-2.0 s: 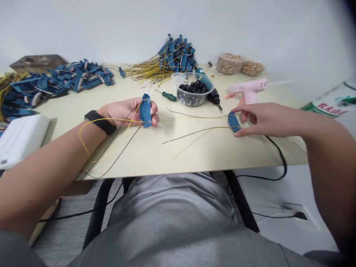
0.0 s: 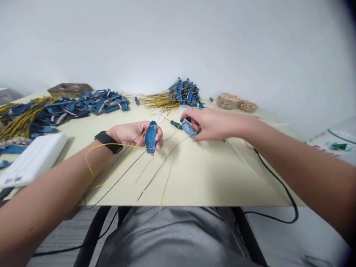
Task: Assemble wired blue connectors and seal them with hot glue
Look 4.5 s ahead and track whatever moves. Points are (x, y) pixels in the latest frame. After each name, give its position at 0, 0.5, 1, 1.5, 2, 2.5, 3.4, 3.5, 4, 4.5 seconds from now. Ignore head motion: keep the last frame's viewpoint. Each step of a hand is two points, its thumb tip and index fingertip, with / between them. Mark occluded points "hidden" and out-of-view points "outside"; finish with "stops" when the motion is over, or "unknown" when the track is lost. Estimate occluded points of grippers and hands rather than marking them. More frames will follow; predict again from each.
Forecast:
blue connector with wires: (151, 138) (151, 133) (161, 140) (163, 139) (166, 140) (190, 144) (218, 151) stops
left hand: (148, 147)/(153, 142) (146, 142)/(156, 136) (156, 146)/(164, 142) (159, 146)/(164, 142) (163, 151)/(166, 146) (165, 128)/(163, 128) (206, 162)/(205, 158) (210, 163)/(210, 157) (222, 168)/(221, 141) (225, 167)/(220, 141)
right hand: (197, 137)/(181, 123) (184, 78)/(190, 60) (161, 163)/(152, 122) (160, 158)/(153, 126) (165, 158)/(158, 128) (189, 159)/(185, 133) (216, 165)/(212, 139) (217, 166)/(213, 138) (227, 158)/(227, 159) (225, 159)/(224, 161)

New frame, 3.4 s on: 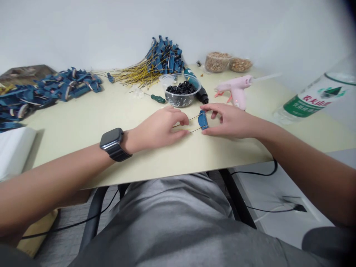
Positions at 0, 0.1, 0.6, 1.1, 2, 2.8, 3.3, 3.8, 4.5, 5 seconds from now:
left hand: (188, 132)/(188, 129) (193, 133)/(193, 127) (206, 136)/(206, 109) (210, 134)/(206, 109) (207, 132)/(201, 120) (205, 131)/(199, 123) (208, 132)/(197, 127) (206, 131)/(197, 125) (207, 132)/(198, 122) (207, 132)/(197, 121)
right hand: (201, 134)/(197, 109) (202, 135)/(198, 107) (211, 126)/(212, 127) (209, 126)/(210, 129) (202, 128)/(209, 131) stops

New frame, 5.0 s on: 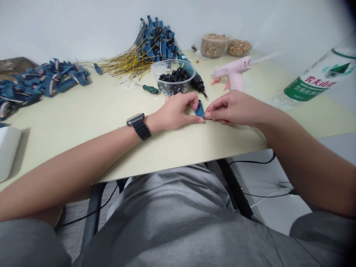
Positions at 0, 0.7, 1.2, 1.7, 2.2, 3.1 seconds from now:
blue connector with wires: (200, 110) (211, 112) (225, 113) (225, 112) stops
left hand: (203, 122)/(193, 112) (214, 124)/(203, 113) (227, 123)/(218, 114) (228, 123)/(221, 109) (217, 103)/(203, 104) (62, 80)/(64, 77)
right hand: (198, 120)/(207, 122) (232, 97)/(228, 102) (232, 98)/(230, 102) (231, 100)/(231, 101) (223, 91)/(226, 82) (180, 76)/(192, 82)

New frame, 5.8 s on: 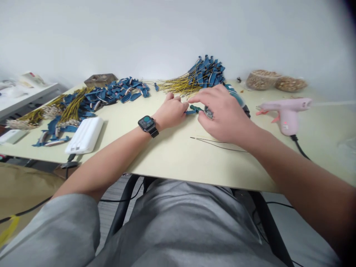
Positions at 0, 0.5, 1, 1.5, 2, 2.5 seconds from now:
blue connector without wires: (190, 113) (186, 117) (185, 116) (180, 120) (181, 123) (183, 121)
left hand: (183, 111)/(183, 114) (175, 112)/(179, 115) (177, 116)/(179, 117) (182, 119)/(184, 115) (184, 119)/(183, 114) (181, 119)/(182, 121)
right hand: (199, 114)/(183, 105) (206, 112)/(195, 109) (202, 120)/(192, 117) (201, 121)/(191, 118) (197, 123)/(189, 120) (198, 123)/(189, 121)

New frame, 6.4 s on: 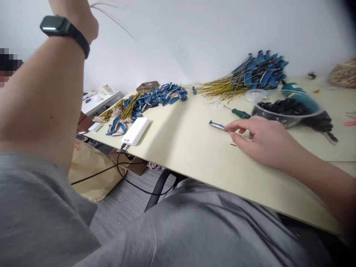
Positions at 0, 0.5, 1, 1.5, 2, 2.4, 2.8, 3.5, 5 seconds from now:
yellow and black wire pair: hidden (199, 55) (189, 61) (180, 66) (170, 73) (159, 82) (180, 128) (192, 140) (179, 123)
right hand: (233, 133)/(224, 132) (236, 132)/(222, 131) (236, 132)/(224, 130) (235, 133)/(225, 133) (239, 129)/(226, 131) (237, 131)/(220, 131) (234, 134)/(219, 135) (224, 133)/(225, 135) outside

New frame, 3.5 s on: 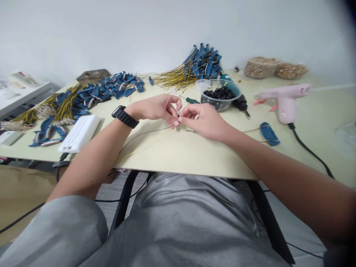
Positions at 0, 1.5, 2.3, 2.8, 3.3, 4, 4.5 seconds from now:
pink hot glue gun: (285, 97) (285, 97) (298, 88) (256, 35) (209, 85) (206, 90) (205, 92)
yellow and black wire pair: (147, 133) (138, 117) (142, 115) (106, 126) stops
left hand: (179, 127)/(177, 113) (154, 107)/(151, 109) (158, 102)/(154, 106) (163, 97)/(167, 93) (165, 102)/(168, 98) (169, 103)/(176, 104) (176, 106)/(174, 107)
right hand: (179, 121)/(181, 123) (304, 119)/(310, 130) (280, 102)/(285, 108) (229, 70)/(225, 78) (200, 102)/(199, 106) (199, 106)/(198, 108) (199, 107)/(198, 110)

